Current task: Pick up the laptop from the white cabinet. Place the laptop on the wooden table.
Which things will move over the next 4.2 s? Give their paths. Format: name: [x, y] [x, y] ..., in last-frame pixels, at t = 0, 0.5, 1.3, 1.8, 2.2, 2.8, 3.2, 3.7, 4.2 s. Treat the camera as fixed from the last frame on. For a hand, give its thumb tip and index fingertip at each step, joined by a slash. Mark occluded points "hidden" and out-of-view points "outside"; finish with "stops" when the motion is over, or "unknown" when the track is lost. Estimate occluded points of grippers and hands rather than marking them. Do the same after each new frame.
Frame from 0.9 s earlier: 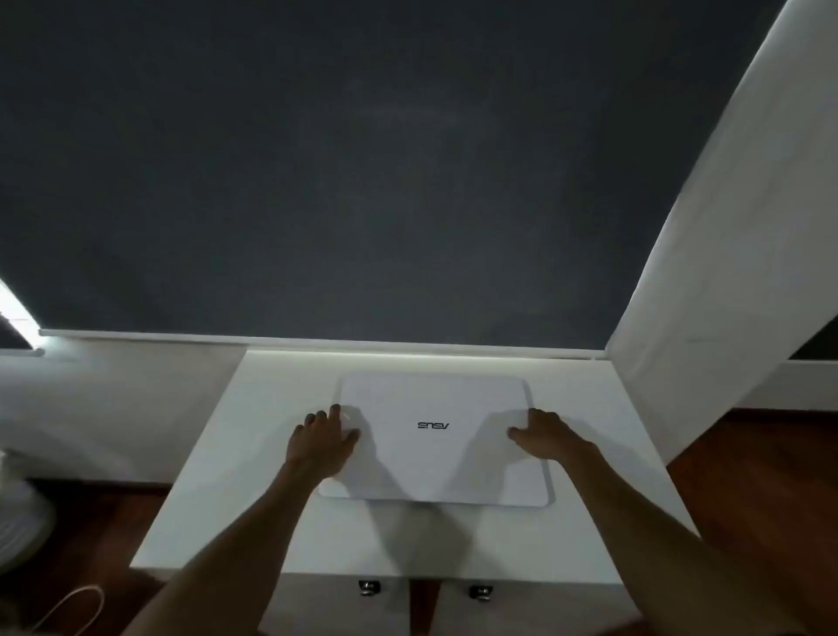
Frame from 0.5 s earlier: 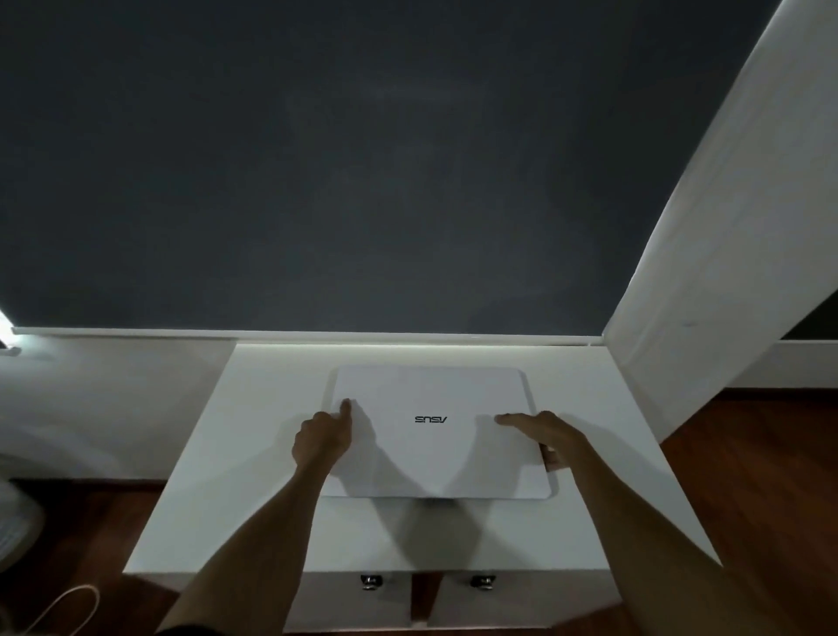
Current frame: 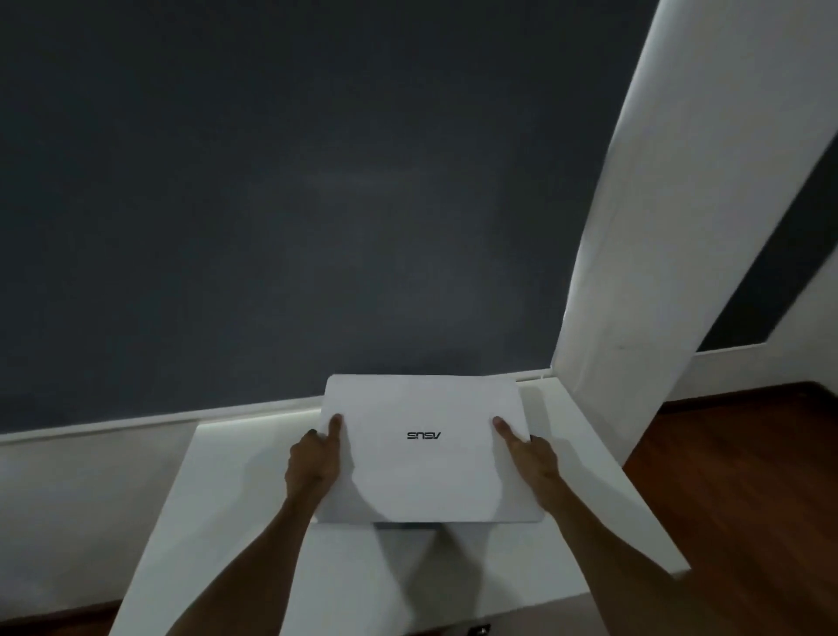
white ASUS laptop: [426, 446] [611, 389] outside outside outside outside outside outside outside
left hand: [336, 415]/[324, 441] [510, 331]/[492, 356] outside outside outside outside outside outside outside
right hand: [499, 417]/[511, 442] [746, 378]/[724, 403] outside unknown

